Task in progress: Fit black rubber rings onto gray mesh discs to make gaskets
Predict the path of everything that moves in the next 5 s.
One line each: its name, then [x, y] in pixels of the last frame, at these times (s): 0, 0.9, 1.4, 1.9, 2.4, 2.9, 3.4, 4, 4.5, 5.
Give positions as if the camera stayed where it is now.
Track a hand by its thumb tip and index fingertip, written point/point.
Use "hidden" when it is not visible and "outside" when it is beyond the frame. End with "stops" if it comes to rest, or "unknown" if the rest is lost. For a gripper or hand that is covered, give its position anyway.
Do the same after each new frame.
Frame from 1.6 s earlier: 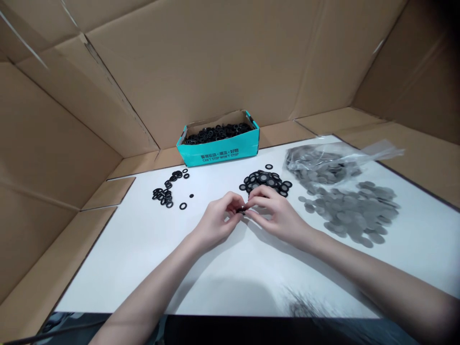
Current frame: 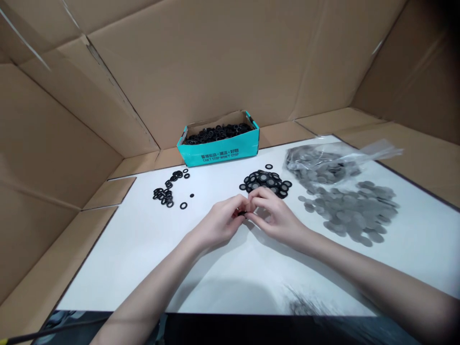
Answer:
black rubber ring with mesh disc: [243, 213] [242, 208] [245, 211] [245, 210] [245, 209] [247, 208] [267, 178] hidden hidden hidden
left hand: [242, 218]/[247, 216] [246, 214]/[247, 204] [252, 218]/[250, 202] [252, 216]/[253, 203] [251, 214]/[250, 202] [243, 213]/[257, 196] [192, 180]/[193, 167] [190, 193]/[188, 192] [185, 210]/[184, 201] [185, 210]/[185, 203]
right hand: [248, 211]/[253, 217] [248, 207]/[249, 213] [241, 212]/[245, 215] [242, 209]/[244, 213] [242, 209]/[248, 215] [244, 206]/[246, 210] [268, 179]/[267, 177] [276, 172]/[273, 175] [311, 185]/[309, 190] [331, 198]/[335, 193]

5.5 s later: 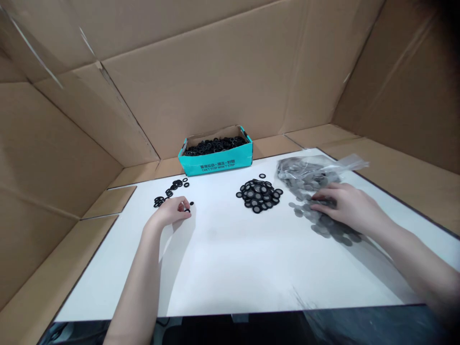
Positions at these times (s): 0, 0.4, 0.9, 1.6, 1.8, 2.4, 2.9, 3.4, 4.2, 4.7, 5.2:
black rubber ring: [187, 211] [187, 204] [225, 207] [238, 211] [238, 211] [238, 213] stops
gray mesh disc: hidden [313, 195] [240, 203] [240, 212] stops
left hand: [189, 214]/[188, 210] [190, 206]/[187, 204] [230, 212]/[227, 204] [242, 215]/[240, 209] [241, 214]/[239, 209] [241, 212]/[241, 210] [239, 212]/[240, 209] [239, 214]/[240, 214] [235, 215]/[240, 217] [235, 214]/[238, 214] [236, 216]/[243, 218]
right hand: [311, 202]/[313, 201] [313, 195]/[315, 195] [243, 204]/[239, 204] [242, 215]/[241, 211] [242, 214]/[243, 214] [243, 216]/[243, 217] [245, 216]/[247, 220] [244, 217]/[248, 221] [245, 216]/[249, 220] [244, 215]/[243, 214] [246, 213]/[247, 218]

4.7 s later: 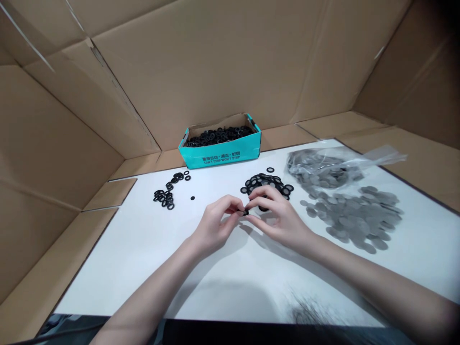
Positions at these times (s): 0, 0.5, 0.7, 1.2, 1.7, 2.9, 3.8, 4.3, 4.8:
right hand: [248, 213]/[247, 212] [251, 212]/[253, 217] [249, 210]/[247, 210] [251, 213]/[253, 219] [250, 213]/[249, 216] [251, 214]/[253, 220] stops

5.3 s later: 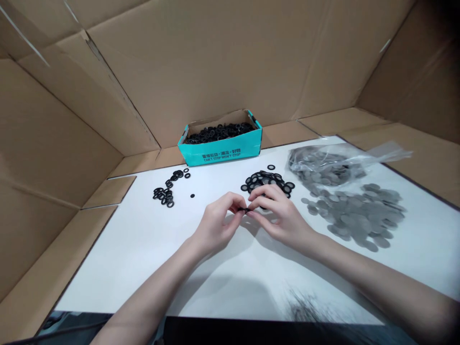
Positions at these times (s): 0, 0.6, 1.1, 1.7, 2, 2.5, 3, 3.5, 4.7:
black rubber ring: [244, 210] [243, 211] [243, 212] [246, 212] [246, 214] [247, 217] stops
gray mesh disc: [244, 210] [243, 211] [243, 212] [246, 212] [246, 214] [247, 217] stops
left hand: [241, 211]/[245, 211] [240, 215]/[245, 211] [241, 216]/[245, 212] [253, 221]/[247, 202] [255, 223]/[244, 202] [250, 220]/[251, 217] [248, 222]/[253, 221] [255, 227]/[253, 219] [254, 225]/[257, 214]
right hand: [250, 210]/[251, 213] [249, 210]/[248, 212] [249, 212]/[254, 218] [248, 208]/[252, 216] [248, 207]/[251, 217] [248, 211]/[251, 219] [250, 212]/[256, 223] [249, 213]/[255, 222] [246, 216]/[252, 223]

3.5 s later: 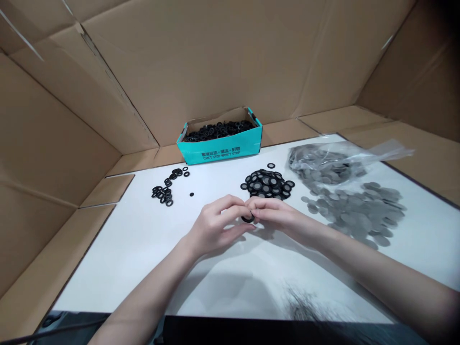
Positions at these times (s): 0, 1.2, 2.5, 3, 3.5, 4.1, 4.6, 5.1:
black rubber ring: [248, 218] [249, 216] [270, 176] [258, 177] hidden hidden hidden hidden
gray mesh disc: [248, 217] [249, 216] [270, 176] [258, 177] hidden hidden hidden hidden
left hand: [255, 227]/[253, 218] [253, 224]/[257, 214] [230, 202]/[238, 191] [222, 197]/[230, 186] [199, 183]/[206, 178] [170, 189]/[172, 184] [169, 187]/[170, 185] [170, 185]/[171, 186]
right hand: [249, 212]/[255, 221] [246, 215]/[251, 222] [269, 176]/[271, 173] [257, 173]/[254, 176] [291, 168]/[288, 171] [316, 172]/[303, 172] unknown

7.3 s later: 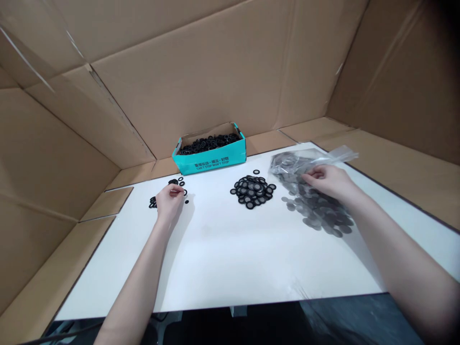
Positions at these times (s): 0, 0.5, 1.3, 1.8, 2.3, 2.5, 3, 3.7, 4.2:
black rubber ring: [185, 193] [185, 193] [186, 193] [201, 192] [233, 203] [235, 206] [236, 206] [232, 206] [233, 208]
gray mesh disc: [301, 177] [298, 185] [299, 181] [270, 185] [235, 198] [235, 203] [237, 204] [233, 205] [233, 206]
left hand: [182, 193]/[183, 192] [183, 193]/[184, 192] [185, 192]/[185, 190] [202, 191]/[201, 189] [234, 203]/[231, 199] [237, 208]/[232, 204] [238, 207]/[231, 206] [235, 203]/[225, 197] [232, 206]/[230, 200]
right hand: [302, 178]/[305, 180] [300, 186]/[302, 186] [300, 182]/[304, 182] [268, 185]/[275, 186] [233, 201]/[238, 202] [236, 201]/[239, 204] [238, 201]/[241, 207] [235, 205]/[237, 209] [236, 206]/[239, 212]

